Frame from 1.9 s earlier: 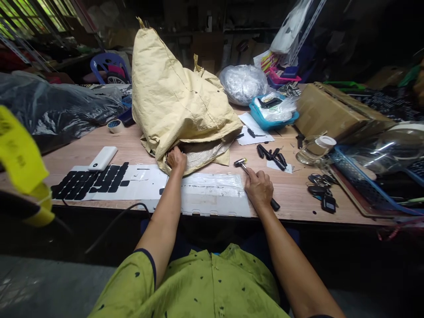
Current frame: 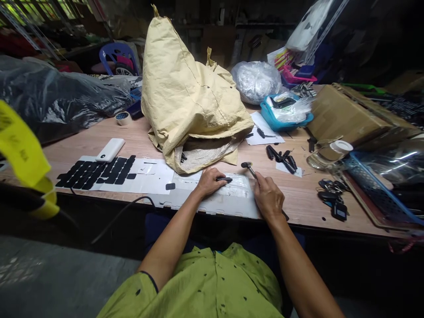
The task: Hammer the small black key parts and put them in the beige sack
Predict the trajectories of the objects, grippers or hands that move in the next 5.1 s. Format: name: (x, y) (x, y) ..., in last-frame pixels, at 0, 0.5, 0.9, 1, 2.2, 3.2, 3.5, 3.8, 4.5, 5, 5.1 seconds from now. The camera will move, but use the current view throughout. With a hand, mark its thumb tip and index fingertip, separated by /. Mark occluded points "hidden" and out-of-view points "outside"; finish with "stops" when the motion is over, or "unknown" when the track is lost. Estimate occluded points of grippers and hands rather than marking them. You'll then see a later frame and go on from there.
small hammer with black grip: (264, 187) (263, 187) (263, 187) (263, 187) (261, 187) (261, 187) (262, 189) (245, 195) (248, 197) (263, 185) (261, 186)
small black key part: (224, 179) (235, 213) hidden hidden hidden hidden hidden hidden hidden hidden hidden
left hand: (225, 182)/(226, 179) (233, 217)/(235, 214) (212, 236)/(216, 226) (213, 239)/(218, 231) (192, 157)/(196, 153) (221, 182)/(223, 178) (223, 182)/(223, 178) (224, 182)/(225, 179) (224, 182)/(225, 180) (223, 179)/(224, 180) (223, 179)/(223, 180)
right hand: (256, 181)/(253, 173) (256, 180)/(253, 175) (256, 180)/(254, 175) (256, 180)/(254, 175) (255, 180)/(253, 176) (254, 180)/(252, 175) (255, 180)/(251, 175) (240, 192)/(233, 180) (243, 193)/(235, 181) (255, 178)/(250, 171) (254, 178)/(250, 171)

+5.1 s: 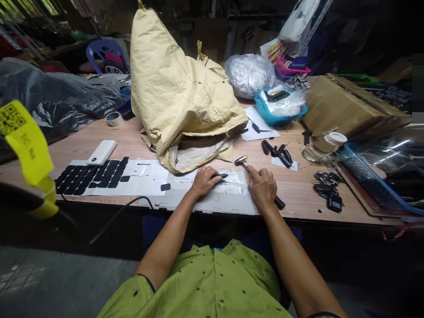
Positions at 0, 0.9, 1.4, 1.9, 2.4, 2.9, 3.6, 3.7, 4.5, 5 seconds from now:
small hammer with black grip: (258, 181) (260, 181) (260, 180) (262, 182) (260, 181) (260, 181) (259, 181) (259, 185) (247, 193) (264, 184)
small black key part: hidden hidden hidden hidden hidden (213, 152) (221, 178) stops
left hand: (220, 176)/(221, 177) (223, 240)/(220, 237) (175, 151)/(164, 140) (155, 121)/(156, 116) (200, 156)/(202, 151) (213, 155)/(213, 153) (221, 181)/(221, 177) stops
right hand: (251, 174)/(247, 167) (253, 175)/(249, 167) (252, 175)/(249, 167) (253, 176)/(250, 168) (254, 175)/(251, 168) (252, 175)/(250, 168) (253, 175)/(249, 166) (251, 178)/(248, 167) (239, 192)/(232, 179) (255, 176)/(250, 169)

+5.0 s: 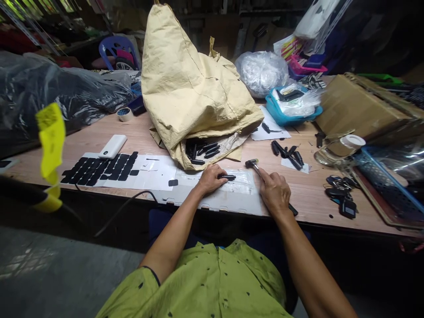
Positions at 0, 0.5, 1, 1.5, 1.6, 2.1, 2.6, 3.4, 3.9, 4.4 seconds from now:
small hammer with black grip: (270, 185) (270, 182) (270, 182) (268, 183) (268, 183) (267, 183) (268, 183) (253, 193) (270, 182) (269, 181)
small black key part: (227, 177) (246, 215) hidden hidden hidden hidden hidden hidden hidden hidden
small black key part: (197, 162) (197, 162) (197, 162) (198, 160) (198, 160) (227, 177) (226, 177) (227, 175) (227, 176) (229, 173)
left hand: (226, 179)/(228, 177) (241, 218)/(242, 214) (215, 233)/(221, 226) (203, 161)/(206, 160) (197, 161)/(199, 160) (228, 180)/(227, 177) (227, 180)/(227, 176) (228, 179)/(229, 176) (229, 179)/(228, 177) (226, 169)/(224, 182)
right hand: (262, 177)/(257, 169) (261, 176)/(258, 168) (261, 177)/(258, 168) (260, 177)/(258, 168) (260, 177)/(257, 168) (259, 177)/(256, 167) (260, 176)/(255, 167) (246, 190)/(238, 180) (262, 174)/(258, 168) (262, 173)/(259, 167)

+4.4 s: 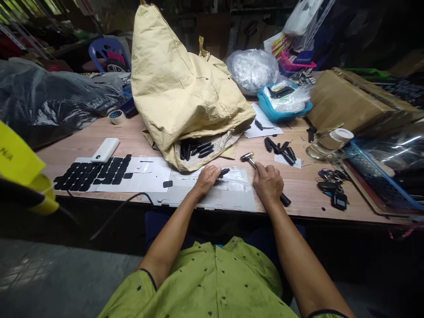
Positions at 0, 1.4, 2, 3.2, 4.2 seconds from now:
small hammer with black grip: (264, 178) (263, 178) (264, 178) (245, 194) (266, 179)
small black key part: hidden (188, 153) (223, 175) (221, 176) (239, 237)
left hand: (221, 168)/(220, 181) (189, 157)/(188, 156) (222, 180)/(220, 175) (223, 179)/(222, 175) (233, 233)/(233, 231)
right hand: (257, 170)/(254, 164) (256, 172)/(253, 164) (256, 171)/(253, 164) (241, 190)/(233, 180) (258, 171)/(255, 164)

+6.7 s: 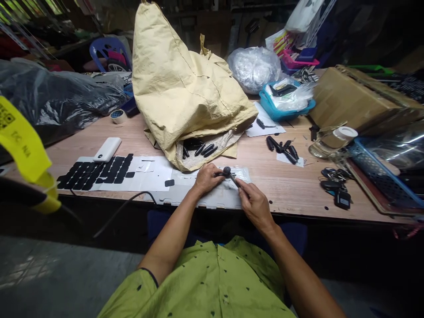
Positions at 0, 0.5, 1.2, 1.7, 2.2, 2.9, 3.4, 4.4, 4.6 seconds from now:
small hammer with black grip: (245, 192) (262, 183) (266, 178) (265, 178) (264, 179) (264, 178) (263, 183) (259, 186) (267, 179)
small black key part: (221, 174) (225, 175) (241, 233) hidden hidden hidden hidden hidden hidden
small black key part: (200, 149) (200, 149) (200, 149) (200, 149) (199, 148) (225, 175) stops
left hand: (223, 177)/(224, 174) (223, 177)/(224, 174) (237, 231)/(239, 227) (224, 241)/(227, 234) (197, 151)/(197, 150) (222, 177)/(222, 175) stops
right hand: (240, 188)/(232, 179) (255, 177)/(249, 169) (258, 171)/(256, 165) (259, 172)/(255, 165) (257, 172)/(254, 164) (257, 172)/(254, 165) (256, 178)/(251, 164) (252, 180)/(246, 169) (259, 172)/(255, 165)

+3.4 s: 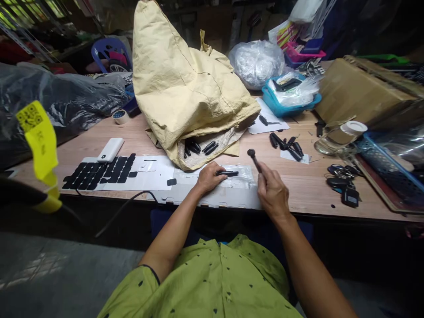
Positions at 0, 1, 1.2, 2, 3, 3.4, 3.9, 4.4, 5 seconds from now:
small hammer with black grip: (266, 182) (262, 185) (270, 178) (269, 177) (267, 178) (266, 177) (270, 176) (247, 190) (255, 190)
small black key part: (228, 173) (229, 173) (229, 173) (234, 188) hidden hidden hidden hidden hidden
small black key part: (209, 146) (209, 146) (209, 146) (209, 146) (208, 147) (221, 161) (227, 174) stops
left hand: (225, 176)/(226, 172) (226, 176)/(227, 173) (226, 174)/(227, 173) (228, 190)/(227, 194) (208, 153)/(209, 151) (216, 166)/(215, 162) (223, 176)/(224, 172) stops
right hand: (259, 176)/(254, 163) (255, 179)/(249, 168) (263, 170)/(258, 163) (261, 170)/(257, 162) (260, 170)/(256, 162) (259, 170)/(256, 162) (263, 170)/(258, 161) (241, 187)/(233, 178) (249, 185)/(241, 175)

